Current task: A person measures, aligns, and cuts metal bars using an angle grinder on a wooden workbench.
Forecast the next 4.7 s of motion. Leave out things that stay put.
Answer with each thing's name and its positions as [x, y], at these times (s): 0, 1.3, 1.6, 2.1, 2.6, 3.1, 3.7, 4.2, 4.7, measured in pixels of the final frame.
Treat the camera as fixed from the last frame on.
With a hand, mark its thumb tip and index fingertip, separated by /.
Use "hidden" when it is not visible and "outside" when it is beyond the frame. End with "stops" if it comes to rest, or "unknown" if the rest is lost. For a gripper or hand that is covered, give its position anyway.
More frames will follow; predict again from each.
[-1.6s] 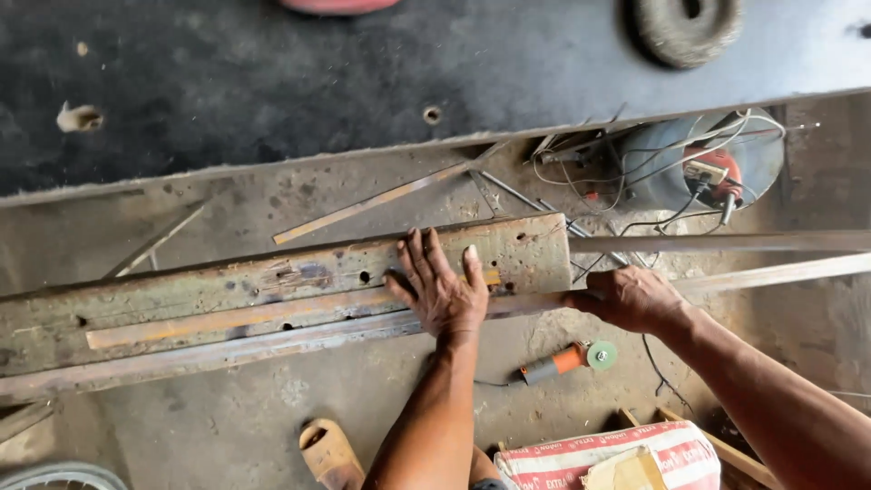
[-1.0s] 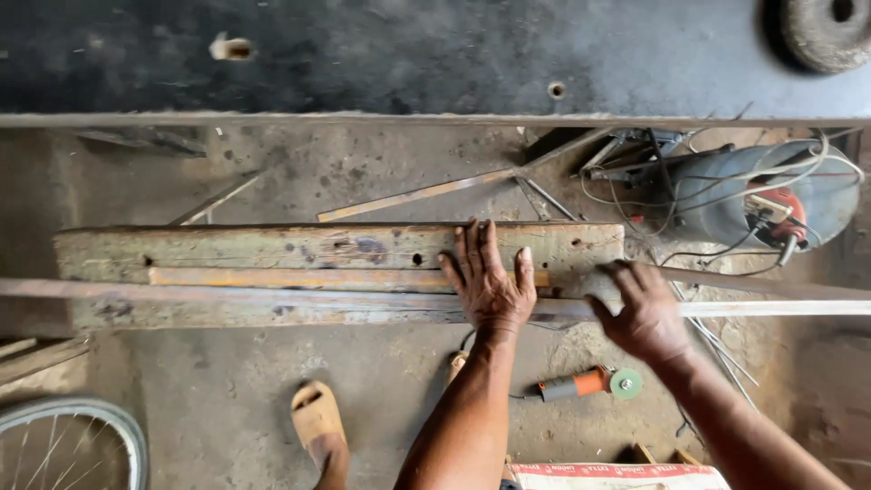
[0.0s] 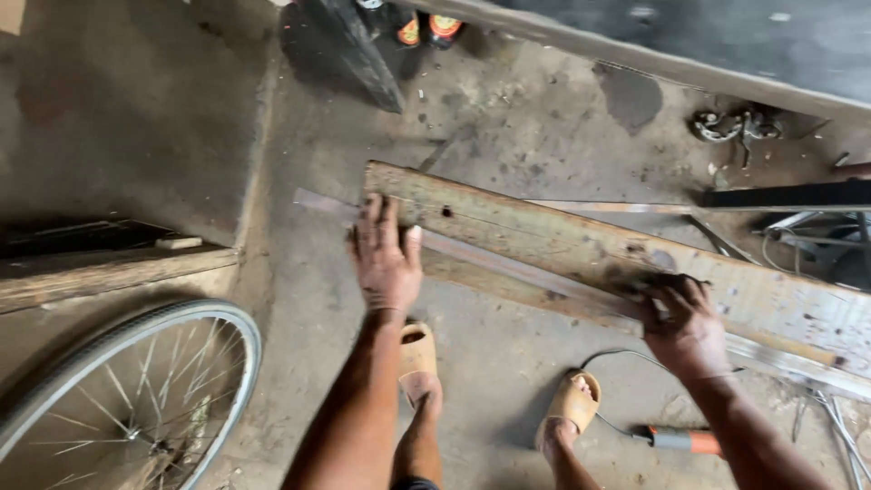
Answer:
rusty yellow flat metal bar: [619, 289] [510, 323] [462, 275] [473, 251] [488, 258] [475, 264] [467, 258] [475, 252] [472, 249]
long silver flat metal bar: [612, 305] [538, 278] [518, 277] [507, 273] [531, 288] [529, 280] [568, 286] [646, 306] [646, 301]
left hand: [415, 232]/[392, 205] [354, 208]/[303, 186] [347, 211]/[308, 186] [312, 204]/[300, 186] [326, 201]/[309, 192] [320, 195]/[306, 188] [314, 194]/[298, 187] stops
right hand: [644, 296]/[641, 288] [397, 321]/[392, 295] [371, 238]/[363, 216] [339, 219]/[340, 203] [339, 221]/[334, 202] [339, 217]/[339, 203] [446, 262]/[448, 243] [468, 257]/[466, 237] [465, 253]/[465, 237]

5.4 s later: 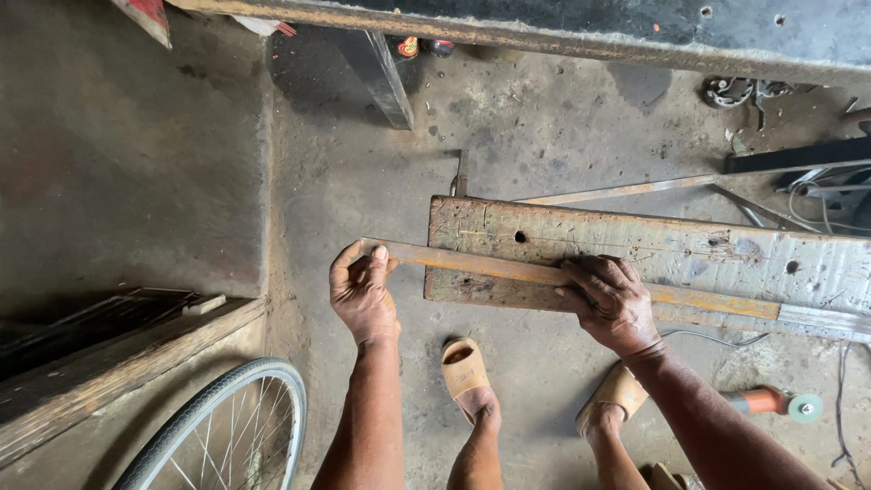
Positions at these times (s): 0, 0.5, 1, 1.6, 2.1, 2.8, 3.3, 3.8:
rusty yellow flat metal bar: [561, 276] [566, 275] [574, 277] [584, 279] [596, 280] [583, 279] [575, 279] [564, 275]
long silver flat metal bar: [806, 318] [830, 312] outside outside outside [823, 319] [818, 326] outside
left hand: [380, 247]/[360, 241] [381, 245]/[365, 241] [436, 254]/[418, 243] [726, 311]/[725, 302] [736, 314]/[738, 298] [375, 256]/[347, 250] [378, 249]/[367, 245] [741, 304]/[748, 264]
right hand: [561, 282]/[561, 269] [560, 281]/[563, 267] [578, 285]/[582, 263] [584, 289]/[586, 279] [579, 288]/[581, 273] [577, 294]/[569, 274] [567, 286]/[569, 276] [587, 305]/[596, 282]

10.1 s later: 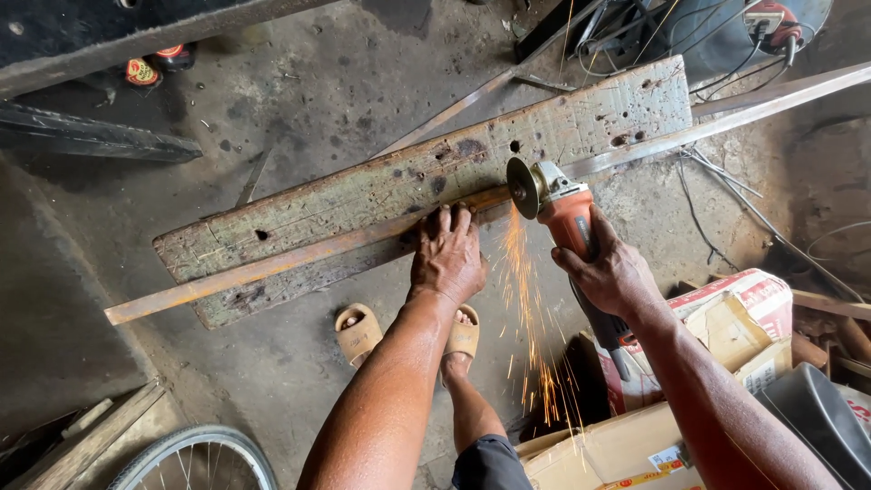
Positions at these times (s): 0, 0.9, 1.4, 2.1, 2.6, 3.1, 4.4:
long silver flat metal bar: [667, 143] [664, 143] [661, 142] [662, 143] [661, 145] [664, 143] [707, 131]
orange angle grinder with green disc: [574, 238] [575, 244] [573, 238] [573, 238] [573, 241] [573, 245] [668, 283]
left hand: [475, 258]/[470, 218] [475, 256]/[468, 234] [475, 257]/[470, 235] [477, 256]/[471, 238] [477, 257]/[471, 240] [478, 258]/[472, 240] [457, 231]/[464, 221]
right hand: [551, 250]/[586, 209] [550, 259]/[585, 216] [550, 256]/[585, 215] [550, 258]/[584, 214] [555, 263]/[587, 220] [554, 266]/[588, 223] [632, 284]/[673, 255]

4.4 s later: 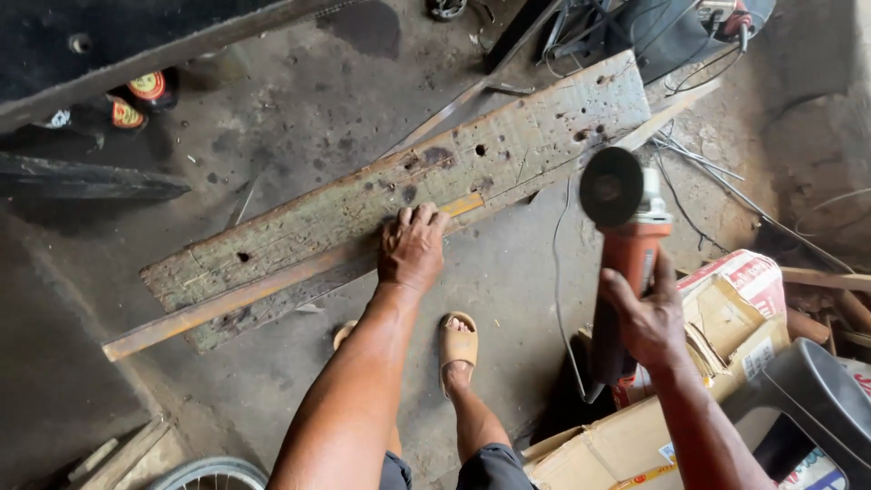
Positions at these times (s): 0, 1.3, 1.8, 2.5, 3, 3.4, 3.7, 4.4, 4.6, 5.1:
rusty yellow flat metal bar: [297, 275] [303, 263] [303, 263] [325, 240] [338, 226] [350, 243] [353, 250] [343, 266] [328, 270] [326, 273]
orange angle grinder with green disc: [626, 265] outside outside [676, 200] [646, 219] [630, 227] stops
short grey flat metal bar piece: hidden hidden hidden hidden hidden hidden hidden [357, 253] [340, 257] [319, 253]
left hand: [433, 238]/[439, 228] [718, 356]/[728, 323] [742, 304]/[723, 268] unknown
right hand: [598, 271]/[636, 240] [768, 305]/[720, 307] [718, 267]/[688, 271] [619, 214]/[618, 218] [611, 225]/[608, 239] [614, 236]/[617, 240] [646, 213]/[649, 209] [499, 204]/[495, 196] [474, 219]/[469, 196] [466, 204]/[464, 197]

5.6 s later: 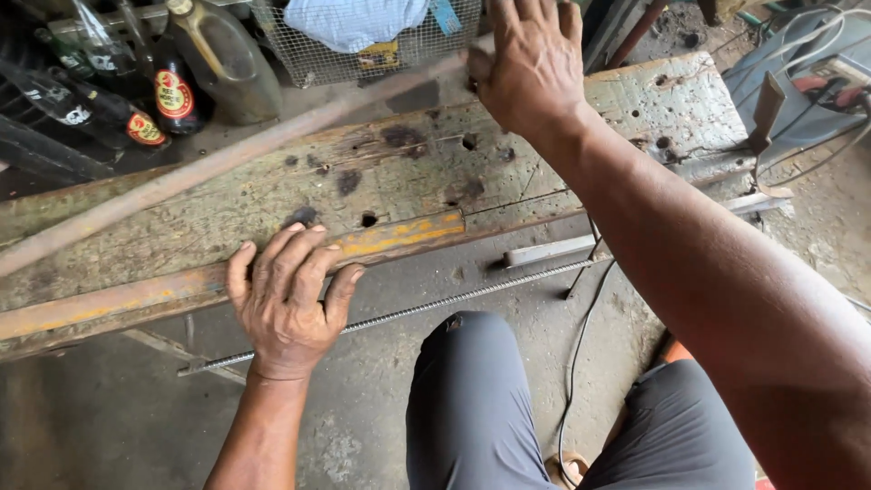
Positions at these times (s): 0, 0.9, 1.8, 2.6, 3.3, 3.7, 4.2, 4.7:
rusty yellow flat metal bar: [204, 282] [220, 274] [232, 270] [271, 252] [273, 268] [230, 278] [360, 247] [360, 247]
long silver flat metal bar: [758, 140] [758, 140] [758, 140] [865, 181] [769, 188] [783, 212] [815, 201] outside
short grey flat metal bar piece: [231, 157] [229, 139] [347, 100] [347, 100] [347, 100] [347, 100] [347, 100] hidden
left hand: [360, 266]/[339, 253] [180, 168]/[181, 158] [408, 218]/[391, 194] [453, 194]/[434, 173] [453, 184]/[427, 157] [535, 151]/[502, 136] [798, 230]/[777, 210] [862, 226]/[836, 219]
right hand: [471, 60]/[485, 12] [469, 224]/[458, 204] [809, 188]/[846, 165] [840, 168]/[824, 160] [766, 196]/[732, 178] [761, 252]/[737, 213] [751, 250]/[744, 225] [852, 201]/[847, 197]

